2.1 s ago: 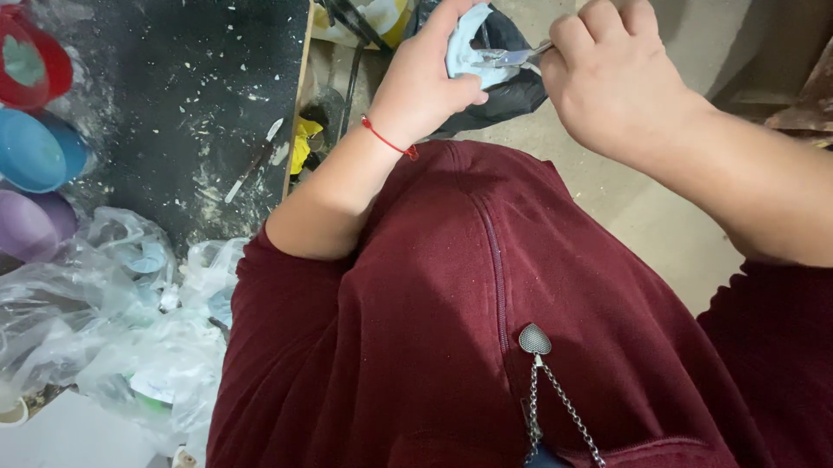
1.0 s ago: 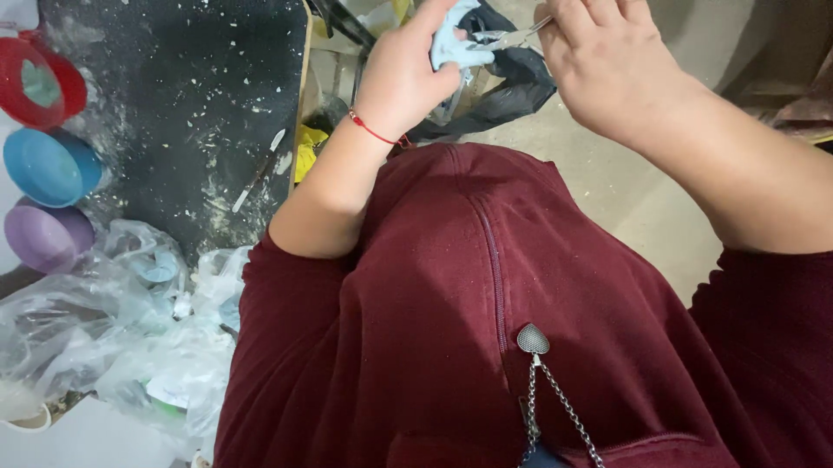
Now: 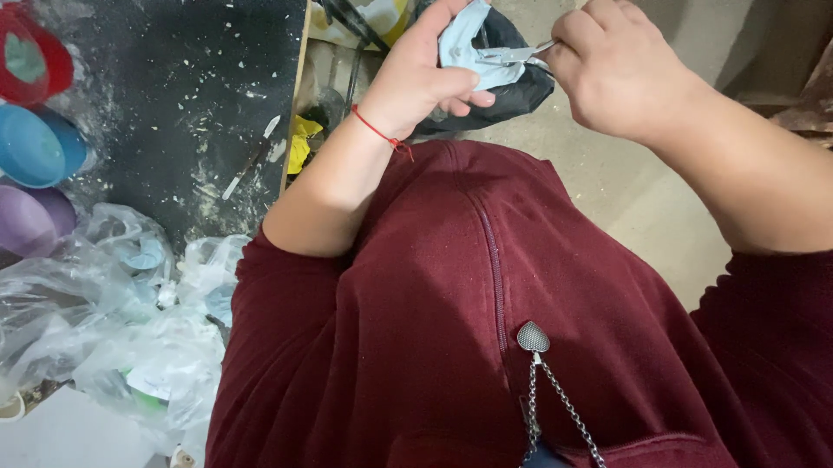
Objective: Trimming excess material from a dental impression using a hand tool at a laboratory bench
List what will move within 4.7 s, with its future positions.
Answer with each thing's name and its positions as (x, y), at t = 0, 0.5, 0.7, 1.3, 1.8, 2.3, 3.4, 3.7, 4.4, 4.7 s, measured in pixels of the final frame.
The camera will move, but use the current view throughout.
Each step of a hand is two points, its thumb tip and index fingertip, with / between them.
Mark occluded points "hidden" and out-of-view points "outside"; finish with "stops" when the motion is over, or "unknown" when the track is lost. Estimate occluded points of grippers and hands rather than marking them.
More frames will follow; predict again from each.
light blue horseshoe dental cast: (465, 55) (456, 40) (469, 40) (477, 85) (486, 95) (476, 91) (468, 30) (454, 20) (455, 4) (449, 6)
metal cutting pliers: (523, 56) (556, 32) (561, 21) (527, 27) (522, 22) (513, 39) (535, 54) (517, 55) (513, 67) (504, 76)
left hand: (477, 82)/(483, 15) (477, 69)/outside (494, 68)/outside (477, 84)/(498, 62) (487, 75)/(495, 67) (474, 76)/(482, 71) (458, 17)/(461, 7) (434, 32)/(448, 2) (468, 18)/outside (462, 14)/outside
right hand: (571, 60)/(555, 49) (542, 83)/(526, 36) (526, 34)/(521, 24) (504, 44)/(501, 36) (503, 44)/(499, 16) (574, 71)/(531, 39) (565, 105)/(521, 49) (535, 120)/(500, 64) (523, 140)/(493, 76) (517, 149)/(480, 84)

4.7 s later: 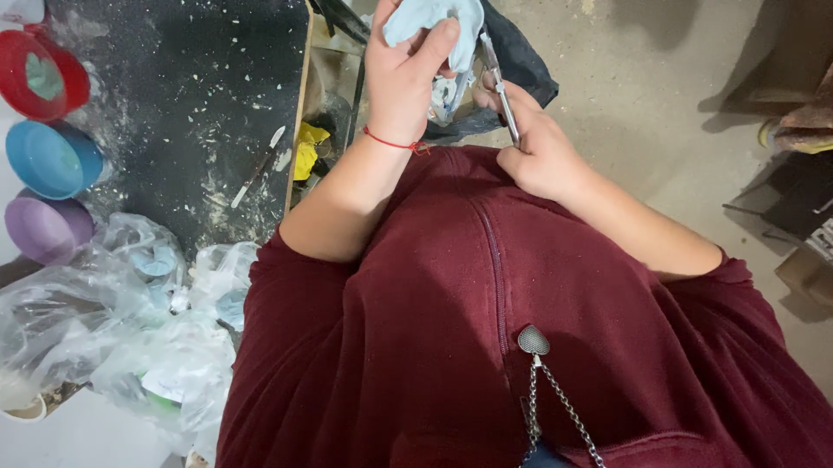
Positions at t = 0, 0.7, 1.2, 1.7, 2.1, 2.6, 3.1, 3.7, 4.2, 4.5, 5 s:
light blue horseshoe dental cast: (440, 18) (449, 31) (452, 38) (446, 48) (452, 61) (459, 84) (455, 89) (455, 87) (459, 89) (467, 101) (463, 90)
left hand: (453, 26)/(432, 2) (464, 44)/(443, 14) (470, 57)/(454, 33) (464, 66)/(446, 33) (472, 81)/(461, 56) (477, 105)/(473, 73) (470, 109)/(469, 84) (467, 107)/(468, 81) (468, 108)/(466, 95) (470, 124)/(469, 104) (467, 112)/(466, 95)
right hand: (513, 155)/(475, 92) (523, 131)/(489, 102) (513, 139)/(482, 95) (524, 136)/(488, 116) (527, 137)/(486, 115) (522, 145)/(481, 110) (542, 138)/(492, 119) (533, 142)/(487, 118) (536, 134)/(502, 123) (533, 141)/(491, 112) (542, 129)/(506, 129)

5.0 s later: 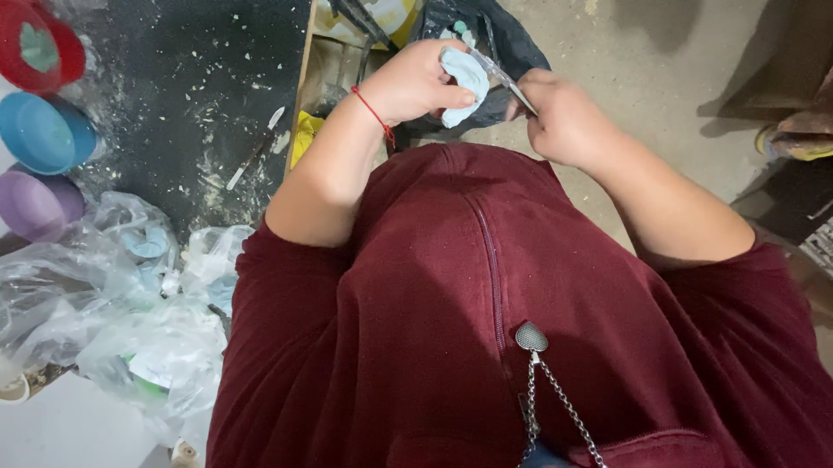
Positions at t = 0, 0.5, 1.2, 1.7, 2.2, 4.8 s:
light blue horseshoe dental cast: (467, 78) (471, 48) (506, 64) (519, 52) (528, 59) hidden
metal cutting pliers: (504, 79) (507, 66) (565, 16) (597, 23) (605, 30) (274, 7)
left hand: (471, 101)/(470, 83) (474, 64)/(479, 41) (468, 1)/(501, 41) (484, 55)/outside (484, 60)/(490, 3) (230, 145)/(220, 142)
right hand: (545, 121)/(509, 120) (548, 80)/(528, 53) (518, 37)/(530, 34) (545, 35)/(558, 38) (561, 60)/(546, 17) (294, 13)/outside

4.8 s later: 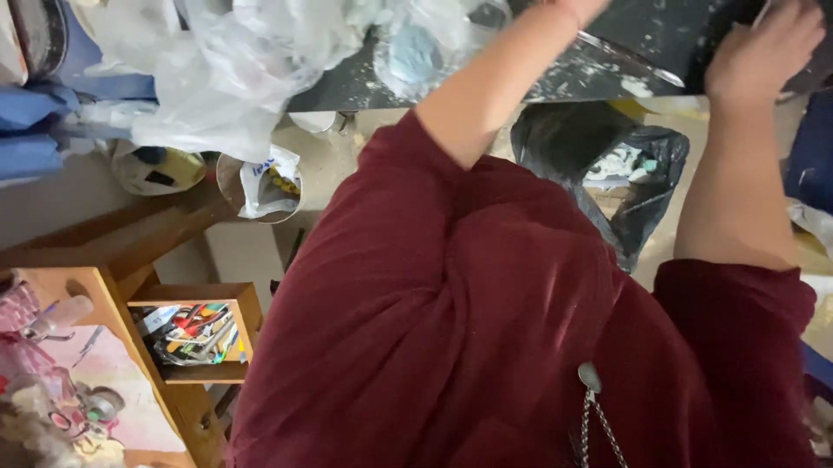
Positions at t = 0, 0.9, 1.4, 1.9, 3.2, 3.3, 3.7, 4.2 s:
small clear plastic bag: (436, 45) (485, 45) (536, 34) outside stops
blue tray with white dental impression: hidden hidden outside outside (680, 34) (682, 34) (681, 29) (698, 30)
thin light blue dental cast: (414, 55) (437, 50) hidden hidden (652, 34) (655, 31) (653, 25) (646, 23)
left hand: (638, 12)/outside (435, 93)/outside outside outside (642, 72)/outside (642, 70)/(714, 3) (637, 70)/outside (640, 65)/outside
right hand: (751, 38)/(782, 7) (685, 46)/(687, 20) (599, 34)/(600, 42) (704, 40)/(732, 29) (697, 50)/(705, 15) (687, 49)/(708, 6) (681, 58)/(710, 9) (731, 47)/(724, 14)

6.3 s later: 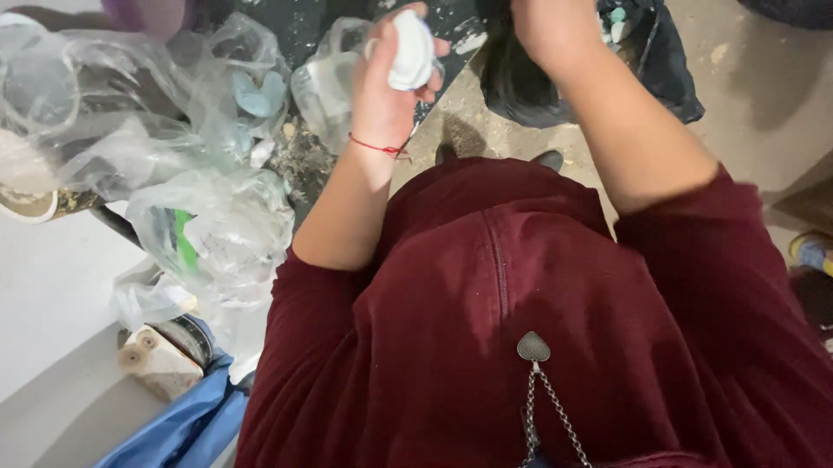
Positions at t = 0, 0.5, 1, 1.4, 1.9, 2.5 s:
slim metal plaster knife: hidden (774, 86) outside outside outside outside
blue tray with white dental impression: (410, 52) (699, 50) (772, 51) (812, 50) (804, 30) (768, 35)
left hand: (389, 28)/(422, 12) (725, 21)/(736, 23) (805, 21)/(792, 25) outside outside (813, 30)/(794, 37)

